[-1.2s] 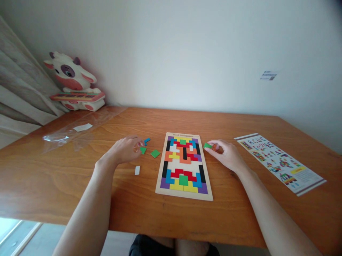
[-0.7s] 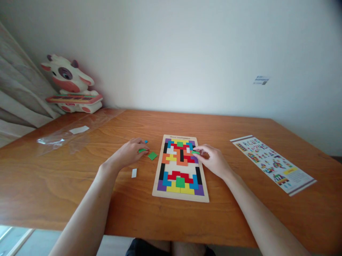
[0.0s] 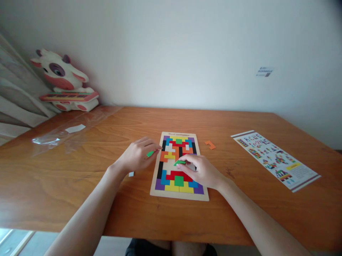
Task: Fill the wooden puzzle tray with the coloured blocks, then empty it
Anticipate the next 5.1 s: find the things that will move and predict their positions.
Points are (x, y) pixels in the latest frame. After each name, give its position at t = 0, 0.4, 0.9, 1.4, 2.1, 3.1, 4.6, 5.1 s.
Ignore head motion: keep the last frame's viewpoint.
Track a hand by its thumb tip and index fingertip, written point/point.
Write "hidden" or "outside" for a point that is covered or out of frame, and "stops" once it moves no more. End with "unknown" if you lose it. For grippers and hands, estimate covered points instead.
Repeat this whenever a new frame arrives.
green square block: (180, 163) (185, 157) (185, 158) (178, 165) (177, 167) hidden (176, 166) (176, 166)
green square block: (150, 154) (150, 153) (151, 153) (152, 151) (176, 152) (185, 166) stops
blue L-shaped block: (142, 141) (142, 141) (142, 141) (142, 141) (142, 141) (142, 141) hidden (148, 145)
left hand: (157, 152)/(161, 151) (170, 167)/(175, 167) (148, 156)/(154, 151) (153, 153)/(155, 152) (166, 158)/(175, 156) unknown
right hand: (178, 166)/(178, 166) (185, 160)/(184, 162) (184, 160)/(184, 158) (177, 166)/(177, 164) (179, 157)/(176, 154) (185, 164)/(181, 162) (200, 145)/(198, 145) (205, 145)/(205, 143)

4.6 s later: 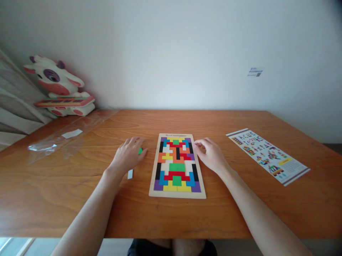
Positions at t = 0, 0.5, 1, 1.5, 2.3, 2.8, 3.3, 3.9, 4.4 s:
green square block: (173, 167) (173, 167) (173, 167) (173, 167) (173, 167) (172, 167) (171, 168) (172, 165) (169, 161)
left hand: (146, 147)/(144, 140) (146, 147)/(147, 146) (167, 163)/(170, 163) (167, 157)/(166, 165) (168, 160)/(168, 157) (168, 169)/(170, 165) (168, 172)/(171, 164) (170, 165)/(168, 167) (169, 158)/(164, 163)
right hand: (196, 145)/(194, 146) (202, 145)/(201, 143) (187, 158)/(186, 161) (194, 151)/(188, 160) (196, 150)/(187, 159) (197, 146)/(189, 150) (191, 150)/(185, 152) (185, 165)/(182, 165) (185, 167)/(188, 164)

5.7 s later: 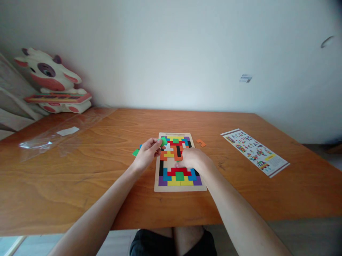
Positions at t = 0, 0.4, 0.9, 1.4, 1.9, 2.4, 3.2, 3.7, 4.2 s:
green square block: (164, 142) (166, 145) (166, 145) (167, 146) (168, 147) (170, 151) (169, 151) (170, 152) (159, 145)
green square block: (179, 161) (180, 162) (181, 163) (184, 162) (185, 162) (193, 153) (210, 145) (209, 145) (210, 140)
left hand: (164, 140)/(161, 145) (167, 143)/(163, 148) (168, 145)/(164, 149) (168, 145)/(164, 149) (170, 146)/(166, 151) (171, 153)/(167, 152) (168, 153)/(166, 153) (168, 154)/(166, 154) (158, 144)/(156, 146)
right hand: (175, 168)/(184, 165) (177, 170)/(186, 168) (180, 169)/(190, 168) (185, 168)/(188, 165) (184, 169)/(190, 168) (191, 158)/(196, 162) (206, 143)/(211, 151) (205, 144)/(211, 152) (207, 139)/(207, 144)

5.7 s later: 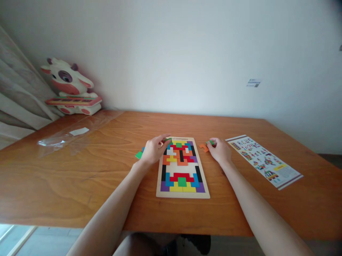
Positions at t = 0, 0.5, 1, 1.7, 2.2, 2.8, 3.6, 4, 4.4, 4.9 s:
green square block: (168, 141) (173, 151) hidden hidden hidden hidden (178, 149) stops
orange U-shaped block: (204, 147) (204, 147) (203, 147) (197, 143) (185, 151) (187, 154) (188, 157) (184, 167) stops
left hand: (169, 142)/(170, 137) (175, 152)/(176, 151) (177, 155)/(178, 154) (174, 153)/(177, 151) (174, 153)/(177, 152) (175, 153)/(178, 151) (181, 165)/(181, 153) (177, 157)/(181, 154) (178, 160)/(181, 155) (179, 161)/(180, 155)
right hand: (209, 142)/(210, 141) (208, 141)/(209, 141) (203, 151)/(206, 151) (199, 147)/(198, 143) (189, 154)/(186, 152) (189, 155)/(187, 147) (189, 159)/(189, 155) (184, 167)/(185, 165) (182, 169)/(184, 167) (188, 162)/(188, 163)

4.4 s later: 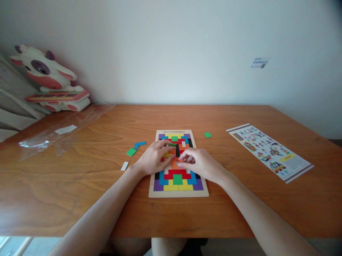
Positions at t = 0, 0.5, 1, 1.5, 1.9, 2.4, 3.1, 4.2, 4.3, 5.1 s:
green square block: (172, 145) (172, 145) (173, 146) (172, 145) (170, 143) (169, 142) (164, 147) (162, 148) (163, 148) (160, 143)
orange U-shaped block: (177, 165) (178, 166) (178, 166) (178, 166) (176, 166) (175, 167) (175, 166) (173, 166) (172, 166) (167, 164)
left hand: (173, 156)/(176, 149) (174, 157)/(176, 150) (176, 161)/(176, 150) (172, 155)/(176, 150) (167, 149)/(173, 147) (166, 148)/(173, 146) (167, 163)/(166, 152) (166, 163)/(165, 154) (166, 164)/(166, 154) (160, 149)/(165, 148)
right hand: (178, 165)/(180, 163) (184, 157)/(184, 158) (182, 157)/(183, 158) (180, 159)/(185, 158) (179, 162)/(186, 160) (179, 164)/(181, 164) (189, 151)/(186, 158) (190, 148)/(182, 157) (189, 148)/(183, 158) (165, 170)/(165, 162)

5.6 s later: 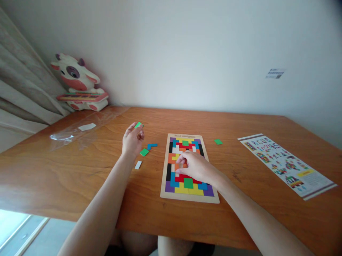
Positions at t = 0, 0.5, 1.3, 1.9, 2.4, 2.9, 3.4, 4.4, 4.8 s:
green square block: (138, 125) (153, 131) (166, 134) (185, 153) (222, 134) (226, 140) (223, 140) (209, 144) (203, 147)
green square block: (218, 142) (218, 142) (218, 142) (218, 142) (218, 142) (218, 142) (220, 139) (204, 145) (198, 148)
orange U-shaped block: (179, 166) (180, 165) (210, 145) (222, 140) (232, 136) (229, 144) (227, 144) (213, 148) (208, 151)
blue L-shaped block: (152, 146) (152, 146) (152, 146) (152, 146) (154, 146) (155, 146) (159, 146) (163, 147) (163, 147)
left hand: (144, 125)/(138, 124) (159, 131)/(155, 130) (168, 136)/(165, 133) (186, 155)/(182, 154) (164, 148)/(163, 139) (158, 146)/(158, 146) (160, 147)/(161, 148) (182, 169)/(182, 165) (186, 182)/(183, 171)
right hand: (176, 173)/(178, 166) (179, 169)/(181, 162) (210, 139)/(206, 140) (188, 156)/(187, 156) (224, 135)/(225, 131) (222, 139)/(221, 137) (220, 141)/(217, 137) (204, 147)/(202, 142) (199, 150)/(196, 145)

